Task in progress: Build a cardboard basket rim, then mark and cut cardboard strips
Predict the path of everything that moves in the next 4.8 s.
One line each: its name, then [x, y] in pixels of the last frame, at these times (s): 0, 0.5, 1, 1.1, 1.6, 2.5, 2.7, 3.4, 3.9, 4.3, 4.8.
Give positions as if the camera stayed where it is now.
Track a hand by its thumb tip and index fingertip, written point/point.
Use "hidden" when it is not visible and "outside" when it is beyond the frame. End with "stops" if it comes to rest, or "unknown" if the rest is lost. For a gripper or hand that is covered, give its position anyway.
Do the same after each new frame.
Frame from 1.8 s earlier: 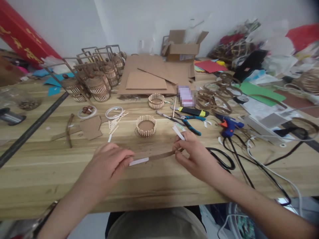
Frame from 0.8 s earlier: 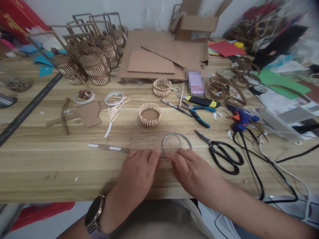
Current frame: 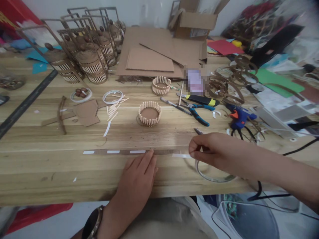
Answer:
long brown cardboard strip with white tape patches: [136, 152] [134, 151] [134, 151] [134, 151] [134, 151] [116, 166] [108, 172] [112, 163] [109, 162] [102, 163] [156, 131]
thin roll of double-sided tape: [216, 167] [190, 161] [190, 163] [191, 163] [190, 164] hidden hidden hidden [179, 138] [196, 137] [191, 139]
left hand: [153, 166]/[156, 158] [154, 164]/[158, 154] [155, 163]/[158, 154] [155, 163]/[158, 154] [154, 163]/[158, 154] [162, 159]/[164, 168] [156, 161]/[158, 174] [157, 151]/[156, 159] [150, 146]/[151, 157] [142, 131]/[143, 143] [155, 131]/[154, 144]
right hand: [193, 151]/[194, 159] [173, 150]/[173, 156] [173, 150]/[172, 155] [173, 150]/[172, 155] [172, 149]/[172, 153] [171, 154]/[170, 158] [172, 156]/[170, 160] [169, 146]/[163, 147] [169, 152]/[168, 160] [187, 162]/[182, 172] [179, 142]/[178, 146]

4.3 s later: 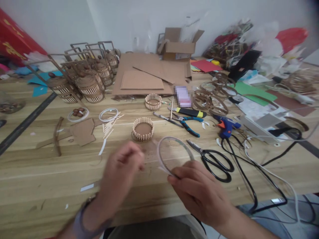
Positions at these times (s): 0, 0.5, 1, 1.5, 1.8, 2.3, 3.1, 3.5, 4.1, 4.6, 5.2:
long brown cardboard strip with white tape patches: [96, 185] [148, 148] [149, 151] [155, 152] [156, 157] [156, 159] [143, 157] [150, 137] [117, 128] [125, 131] [130, 133]
thin roll of double-sided tape: [175, 156] [178, 154] [166, 144] stops
black scissors: [212, 160] [212, 160] [209, 159] [200, 185] [180, 186] [178, 184] [167, 158] [173, 139] [149, 155] [159, 153] [162, 152]
left hand: [135, 149]/[136, 161] [147, 148]/[147, 160] [154, 150]/[156, 152] [156, 154]/[159, 162] [159, 157]/[162, 165] [160, 159]/[164, 167] [146, 158]/[149, 152] [139, 148]/[142, 137] [117, 125]/[113, 122] [127, 132]/[123, 125] [134, 137]/[128, 126]
right hand: [177, 177]/[172, 189] [171, 156]/[171, 161] [217, 165]/[210, 157] [194, 202]/[182, 168] [171, 202]/[166, 178] [166, 196]/[161, 178] [157, 165]/[154, 155] [156, 140]/[162, 135] [148, 159]/[140, 147] [157, 153]/[152, 149] [150, 160]/[155, 152]

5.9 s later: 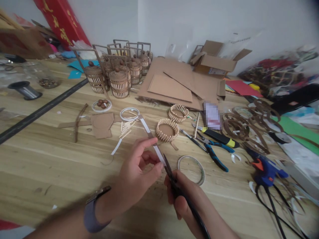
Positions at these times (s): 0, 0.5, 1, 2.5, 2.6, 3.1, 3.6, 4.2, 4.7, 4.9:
long brown cardboard strip with white tape patches: [157, 151] [158, 151] [158, 152] [156, 158] [156, 158] [160, 164] [161, 164] [164, 169] stops
left hand: [162, 162]/[157, 141] [161, 163]/[158, 141] [161, 163]/[158, 141] [154, 152]/[151, 164] [154, 152]/[152, 164] [159, 158]/[154, 170] [159, 159]/[154, 171] [163, 166]/[162, 176] [164, 166]/[161, 177] [161, 159]/[160, 169]
right hand: [178, 200]/[165, 190] [176, 199]/[165, 189] [176, 200]/[165, 191] [170, 209]/[165, 193] [170, 211]/[164, 192] [163, 208]/[162, 190] [169, 205]/[165, 191] [176, 212]/[165, 191] [176, 206]/[162, 189] [172, 203]/[164, 190]

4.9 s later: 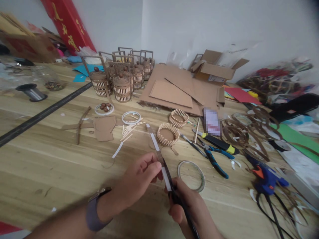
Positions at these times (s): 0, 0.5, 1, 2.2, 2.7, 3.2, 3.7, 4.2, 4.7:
left hand: [162, 163]/[160, 173] [160, 159]/[155, 170] [162, 162]/[157, 173] [158, 155]/[154, 166] [159, 156]/[155, 167] [161, 161]/[158, 171] [161, 160]/[159, 169] [163, 164]/[162, 173] [164, 168]/[163, 176]
right hand: [172, 208]/[164, 196] [174, 214]/[166, 198] [172, 214]/[164, 198] [167, 216]/[165, 199] [169, 206]/[164, 199] [170, 208]/[167, 200] [166, 208]/[166, 199] [171, 204]/[164, 197] [159, 201]/[164, 196]

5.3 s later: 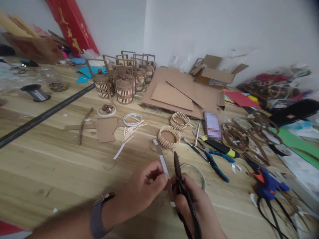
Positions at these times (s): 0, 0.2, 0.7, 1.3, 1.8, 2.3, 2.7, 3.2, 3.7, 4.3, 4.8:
long brown cardboard strip with white tape patches: [168, 182] [168, 181] [166, 169] [165, 180] [169, 190] [173, 187] [180, 201] [184, 189] [171, 176] [172, 178] [172, 175]
black scissors: [182, 189] [185, 189] [219, 183] [189, 218] [209, 211] [226, 204] [238, 200] [244, 204] stops
left hand: [167, 175]/[166, 183] [168, 176]/[165, 185] [168, 172]/[164, 182] [162, 160]/[161, 169] [159, 155]/[157, 162] [155, 152]/[151, 158] [163, 159]/[157, 163] [168, 169]/[163, 173] [170, 172]/[165, 179] [168, 175]/[164, 175] [165, 173]/[169, 176]
right hand: [172, 197]/[169, 189] [169, 187]/[172, 182] [188, 177]/[200, 170] [171, 230]/[177, 222] unknown

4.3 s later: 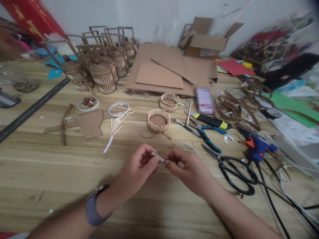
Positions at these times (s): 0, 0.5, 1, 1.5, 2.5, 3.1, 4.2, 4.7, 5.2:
long brown cardboard strip with white tape patches: [163, 160] [163, 158] [163, 161] [171, 167] [172, 167] [172, 168] [181, 136] [168, 144] [177, 192]
small white tape backing paper: [158, 157] [158, 154] hidden hidden hidden hidden [145, 139] hidden hidden
left hand: [159, 158]/[155, 159] [154, 157]/[159, 159] [156, 159]/[159, 165] [157, 160]/[158, 167] [156, 159]/[158, 165] [156, 160]/[158, 168] [139, 141]/[142, 145] [139, 147]/[146, 153] [173, 172]/[173, 165]
right hand: [165, 162]/[166, 167] [166, 159]/[165, 164] [165, 162]/[160, 165] [165, 163]/[160, 167] [165, 164]/[160, 169] [166, 164]/[160, 170] [187, 141]/[182, 144] [175, 148]/[168, 147] [170, 153]/[169, 160]

